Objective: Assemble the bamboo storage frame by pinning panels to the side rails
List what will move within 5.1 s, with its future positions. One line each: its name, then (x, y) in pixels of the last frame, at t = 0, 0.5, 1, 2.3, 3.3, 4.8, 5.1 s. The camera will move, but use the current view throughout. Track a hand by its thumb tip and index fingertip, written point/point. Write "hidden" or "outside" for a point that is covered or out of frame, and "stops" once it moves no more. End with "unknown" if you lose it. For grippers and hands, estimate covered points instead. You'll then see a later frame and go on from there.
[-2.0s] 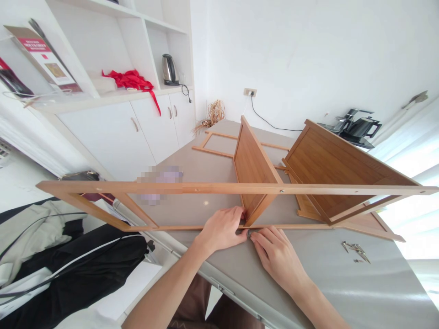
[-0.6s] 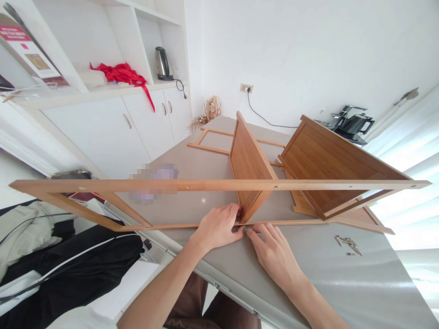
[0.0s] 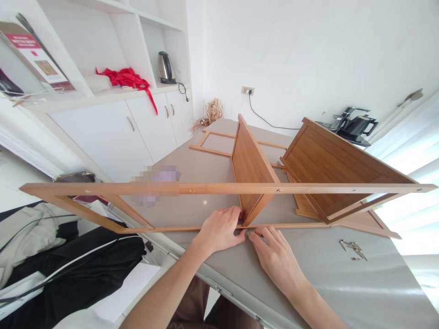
bamboo side frame with two attached shelves: (259, 188) (259, 189) (258, 188) (257, 188) (250, 185) (283, 170) (290, 163)
small metal hex key: (248, 233) (248, 234) (247, 233) (247, 234) (250, 230) (337, 244) (335, 243)
left hand: (242, 230)/(243, 218) (242, 229)/(242, 217) (242, 230)/(243, 217) (242, 230)/(243, 217) (240, 225)/(240, 219) (273, 221)/(265, 210) (280, 214)/(272, 203)
right hand: (258, 239)/(251, 239) (257, 239)/(252, 242) (257, 238)/(252, 241) (258, 239)/(251, 239) (253, 238)/(250, 241) (345, 249)/(333, 246) (344, 248)/(332, 246)

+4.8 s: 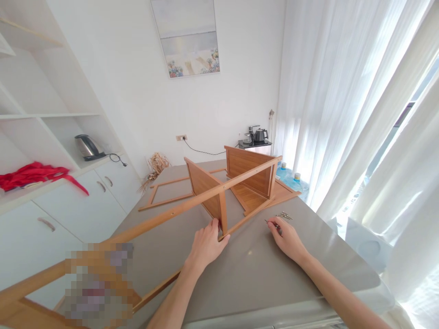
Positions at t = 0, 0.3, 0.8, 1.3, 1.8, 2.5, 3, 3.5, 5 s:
bamboo side frame with two attached shelves: (213, 193) (216, 185) (221, 186) (218, 190) (215, 193) (215, 193) (215, 193) (219, 194) (215, 182)
small metal hex key: (268, 222) (267, 222) (267, 221) (267, 220) hidden hidden (240, 245) (238, 207) hidden
left hand: (226, 234)/(219, 230) (230, 226)/(223, 221) (234, 220)/(227, 217) (234, 223)/(226, 218) (232, 230)/(229, 227) (239, 244)/(236, 250) (238, 244)/(236, 248) (236, 213)/(226, 210) (230, 208)/(225, 209)
right hand: (270, 223)/(268, 225) (270, 223)/(269, 225) (270, 222)/(269, 226) (269, 222)/(269, 225) (274, 220)/(275, 219) (286, 212)/(289, 209) (286, 193)/(288, 190) (297, 190)/(301, 189) unknown

